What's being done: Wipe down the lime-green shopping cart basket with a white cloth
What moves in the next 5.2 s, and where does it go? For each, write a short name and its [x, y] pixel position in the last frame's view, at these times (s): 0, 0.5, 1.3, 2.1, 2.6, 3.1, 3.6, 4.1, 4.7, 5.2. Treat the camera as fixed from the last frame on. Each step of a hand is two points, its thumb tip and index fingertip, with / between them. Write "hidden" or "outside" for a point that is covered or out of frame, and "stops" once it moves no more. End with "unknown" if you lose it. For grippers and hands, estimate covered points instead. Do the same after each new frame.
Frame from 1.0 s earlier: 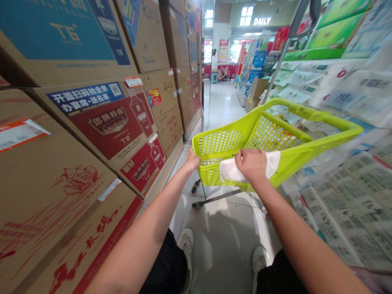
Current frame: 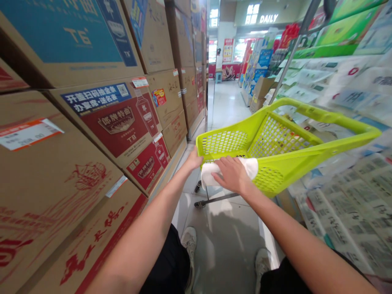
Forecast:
lime-green shopping cart: [266, 147] [267, 148] [263, 146] [265, 144] [263, 146] [265, 147] [257, 144] stops
white cloth: [232, 171] [256, 168] [252, 166] [273, 163] [239, 168] [229, 169] [270, 160] [260, 162] [254, 162] [250, 162]
left hand: [204, 158]/[203, 148] [202, 155]/[202, 146] [200, 152]/[199, 145] [201, 153]/[202, 146] [199, 154]/[200, 147] [203, 154]/[202, 146] [200, 151]/[199, 145] [197, 151]/[197, 146] [197, 150]/[192, 139] [228, 160]/[226, 149]
right hand: [212, 173]/[216, 165] [236, 160]/[240, 161] [230, 165]/[232, 160] [249, 155]/[253, 152] [225, 162]/[228, 154] [209, 176]/[210, 160] [258, 148]/[259, 151] [250, 153]/[252, 154] [245, 154]/[245, 153] [232, 164]/[230, 157]

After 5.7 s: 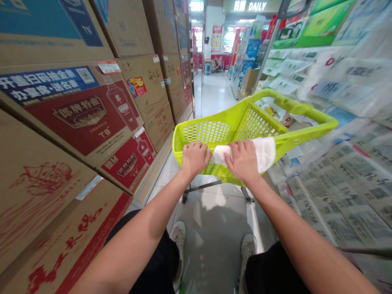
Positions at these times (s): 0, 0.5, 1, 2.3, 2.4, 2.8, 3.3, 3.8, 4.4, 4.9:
white cloth: [250, 154] [272, 149] [260, 151] [230, 155] [226, 157] [244, 155] [254, 153] [262, 152] [252, 155] [241, 157]
left hand: [210, 151]/[206, 152] [207, 152]/[204, 151] [209, 154]/[205, 151] [202, 159]/[198, 153] stops
right hand: [227, 154]/[230, 146] [242, 145]/[245, 142] [239, 142]/[244, 141] [204, 159]/[208, 151] [205, 157]/[208, 151] [219, 150]/[223, 149] [230, 146]/[233, 148] [246, 141]/[247, 146] [240, 142]/[242, 148] [232, 144]/[236, 150]

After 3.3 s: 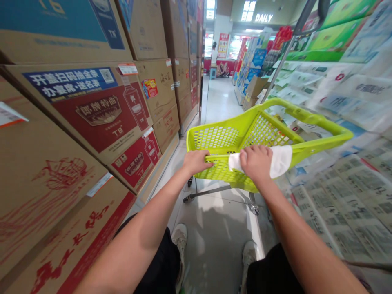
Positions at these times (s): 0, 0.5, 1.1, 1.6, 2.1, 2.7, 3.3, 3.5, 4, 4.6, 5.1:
white cloth: [265, 160] [273, 159] [263, 162] [252, 163] [234, 162] [282, 157] [292, 155] [295, 156] [254, 165] [242, 169] [261, 166]
left hand: [212, 163]/[208, 158] [210, 163]/[205, 160] [211, 164]/[206, 160] [212, 164]/[206, 159] [210, 162]/[210, 156] [214, 163]/[208, 158] [209, 162]/[203, 158] [210, 163]/[205, 158] [213, 166]/[209, 160] [216, 171]/[215, 165] [217, 171]/[214, 166]
right hand: [242, 152]/[243, 154] [257, 148]/[257, 153] [251, 148]/[252, 154] [243, 150]/[246, 156] [212, 162]/[214, 157] [254, 152]/[258, 152] [276, 146]/[276, 150] [269, 149]/[271, 151] [238, 157]/[241, 159] [214, 173]/[217, 161] [237, 159]/[239, 162]

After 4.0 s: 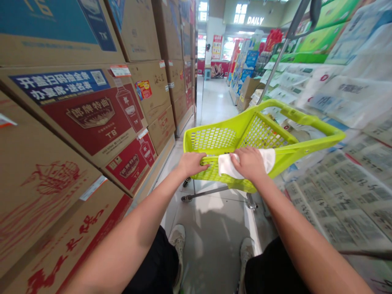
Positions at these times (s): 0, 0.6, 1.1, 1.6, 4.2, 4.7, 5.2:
lime-green shopping cart: [249, 144] [250, 145] [250, 144] [242, 145] [194, 131] [210, 147] [217, 142]
white cloth: [247, 163] [236, 167] [254, 163] [280, 154] [244, 123] [239, 146] [247, 150]
left hand: [208, 165]/[204, 159] [211, 170]/[210, 164] [212, 170]/[209, 165] [205, 166]/[202, 161] [213, 151]/[199, 146] [200, 147]/[198, 148] [217, 151]/[213, 153]
right hand: [232, 155]/[235, 157] [209, 172]/[212, 161] [231, 158]/[233, 160] [272, 142]/[272, 145] [213, 124]/[207, 126] [232, 127]/[236, 133] [239, 126]/[241, 137]

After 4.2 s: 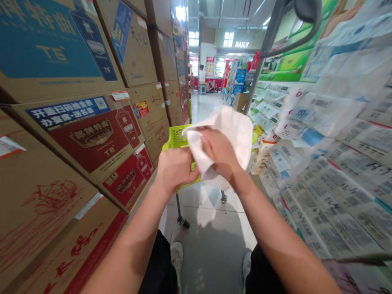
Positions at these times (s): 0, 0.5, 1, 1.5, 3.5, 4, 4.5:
lime-green shopping cart: [184, 147] [198, 161] [204, 156] [214, 157] [206, 146] [208, 148] hidden
white cloth: [225, 139] [224, 159] [232, 162] [245, 160] [219, 158] [227, 164] [220, 159]
left hand: [201, 165]/[189, 160] [188, 162]/[188, 162] [204, 164]/[200, 166] [198, 156]/[201, 154] [187, 151]/[189, 156] [197, 157]/[196, 162] unknown
right hand: [198, 142]/[195, 142] [216, 143]/[222, 147] [222, 142]/[227, 150] [249, 149]/[247, 146] [181, 163]/[197, 160] [190, 164]/[210, 170] [186, 167]/[197, 163]

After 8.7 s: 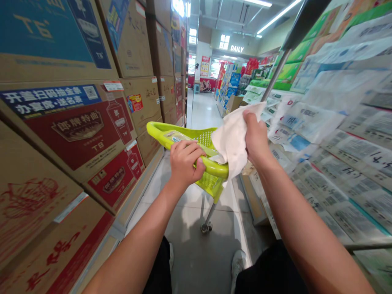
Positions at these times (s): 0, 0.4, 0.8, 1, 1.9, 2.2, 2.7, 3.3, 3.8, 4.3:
lime-green shopping cart: [203, 155] [200, 159] [202, 161] [200, 160] [200, 163] [203, 165] [204, 165] [211, 161] [219, 161] [215, 163]
white cloth: [235, 139] [223, 151] [244, 106] [236, 123] [216, 159] [237, 164] [257, 146] [234, 171] [224, 176] [225, 177]
left hand: [203, 159]/[205, 159] [194, 155]/[197, 160] [193, 156]/[197, 161] [191, 156]/[195, 160] [181, 155]/[188, 161] [177, 155]/[185, 160] [178, 154]/[183, 159] [176, 146]/[184, 153] [206, 144]/[196, 138] [190, 143]/[183, 141]
right hand: [246, 109]/[239, 121] [233, 121]/[230, 131] [254, 50]/[258, 57] [243, 85]/[243, 90] [223, 136]/[221, 147] [263, 147]/[243, 146] [291, 141]/[253, 142] [234, 162]/[229, 164] [226, 165]/[226, 168] [226, 166]/[223, 168]

